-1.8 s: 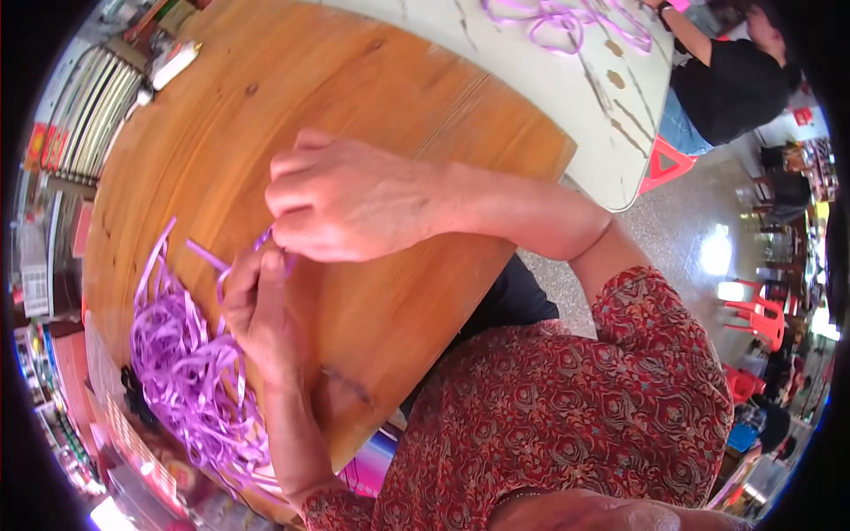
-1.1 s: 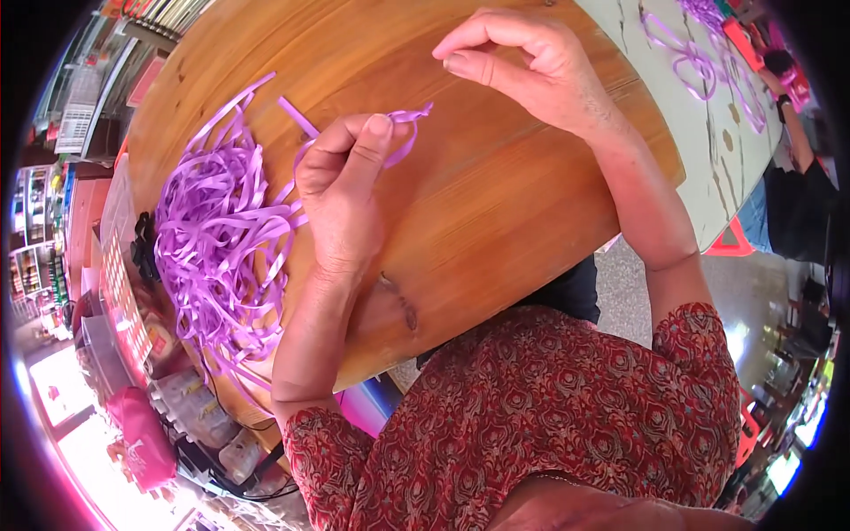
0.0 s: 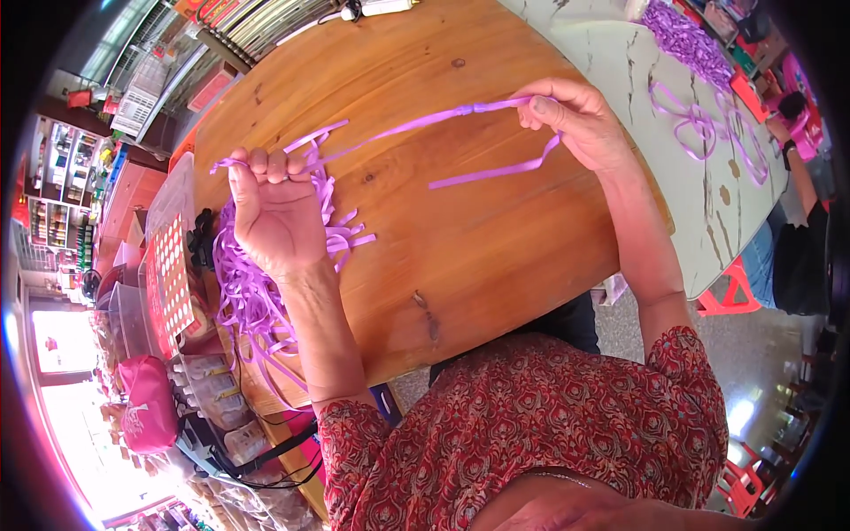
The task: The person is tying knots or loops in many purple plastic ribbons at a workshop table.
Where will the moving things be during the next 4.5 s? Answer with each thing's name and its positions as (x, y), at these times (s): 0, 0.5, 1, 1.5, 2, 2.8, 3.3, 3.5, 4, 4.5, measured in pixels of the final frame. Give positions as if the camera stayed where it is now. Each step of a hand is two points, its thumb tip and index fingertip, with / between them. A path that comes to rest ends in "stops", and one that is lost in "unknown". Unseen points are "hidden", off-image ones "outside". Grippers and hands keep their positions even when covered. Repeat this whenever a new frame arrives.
single purple ribbon: (465, 110) (478, 134) (407, 138) (415, 169) (402, 176) (465, 142) (464, 139) (462, 150) (453, 130) (464, 128)
left hand: (235, 172)/(237, 157) (462, 120)/(466, 105) (364, 152)/(366, 155) (502, 132)/(501, 119) (460, 133)/(455, 118) (466, 147)/(468, 139) (460, 148)/(462, 140) (450, 149)/(450, 143) (442, 149)/(442, 138) (472, 148)/(469, 135)
right hand: (534, 103)/(515, 103) (489, 112)/(472, 110) (519, 105)/(516, 109) (510, 121)/(499, 116) (513, 123)/(503, 117) (523, 96)/(510, 83) (504, 134)/(493, 122) (497, 154)/(490, 149) (483, 142)/(458, 130) (484, 145)/(467, 129)

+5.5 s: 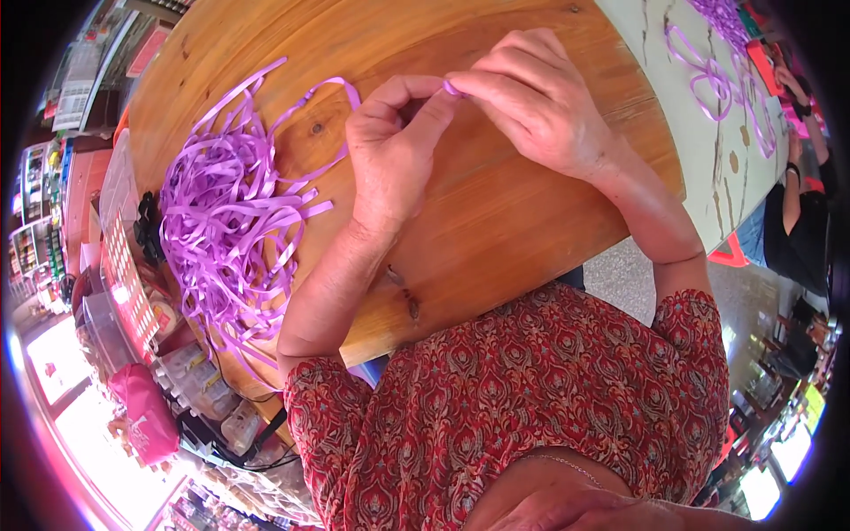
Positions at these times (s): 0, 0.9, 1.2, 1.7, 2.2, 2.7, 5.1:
single purple ribbon: (449, 88) (451, 89) (457, 89) (451, 88) (452, 87) (462, 89) (433, 131)
left hand: (450, 93)/(452, 85) (457, 96)/(452, 89) (461, 101)/(458, 88) (439, 96)/(450, 82) (443, 94)/(454, 86) (459, 110)/(457, 81) (376, 73)/(367, 53)
right hand: (482, 94)/(462, 80) (481, 95)/(473, 78) (482, 86)/(478, 87) (479, 89)/(476, 76) (490, 97)/(486, 82) (487, 94)/(485, 86) (542, 16)/(533, 4)

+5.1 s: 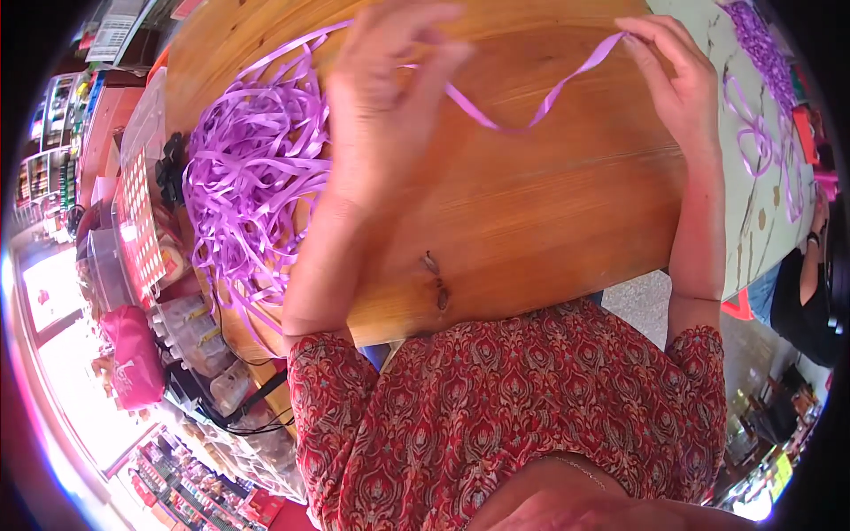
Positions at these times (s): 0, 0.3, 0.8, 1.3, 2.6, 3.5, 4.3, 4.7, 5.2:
single purple ribbon: (498, 126) (446, 72) (468, 120) (524, 144) (495, 78) (544, 179) (536, 195) (551, 199) (542, 205)
left hand: (462, 55)/(457, 32) (368, 72)/(362, 63) (510, 125)/(513, 115) (463, 181)/(457, 168) (223, 190)/(219, 178) (337, 137)/(326, 113) (508, 211)/(526, 186) (525, 202)/(536, 188) (517, 200)/(520, 202)
right hand: (628, 41)/(621, 27) (589, 49)/(581, 24) (532, 127)/(508, 98) (674, 143)/(673, 140) (798, 147)/(795, 127) (738, 109)/(728, 75) (546, 224)/(525, 146) (553, 208)/(552, 182) (544, 212)/(548, 184)

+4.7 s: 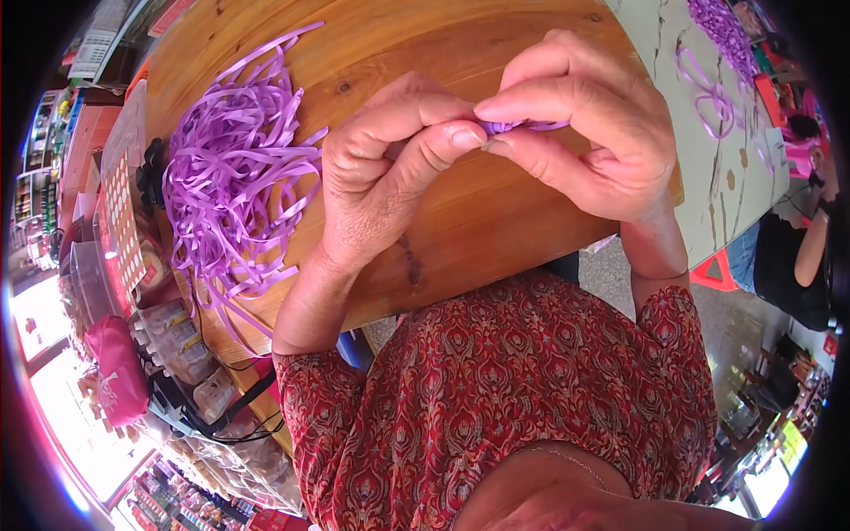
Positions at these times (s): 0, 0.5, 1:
single purple ribbon: (497, 127) (490, 137) (479, 118)
left hand: (475, 136)/(483, 123) (467, 135)/(471, 138) (463, 123)/(465, 109)

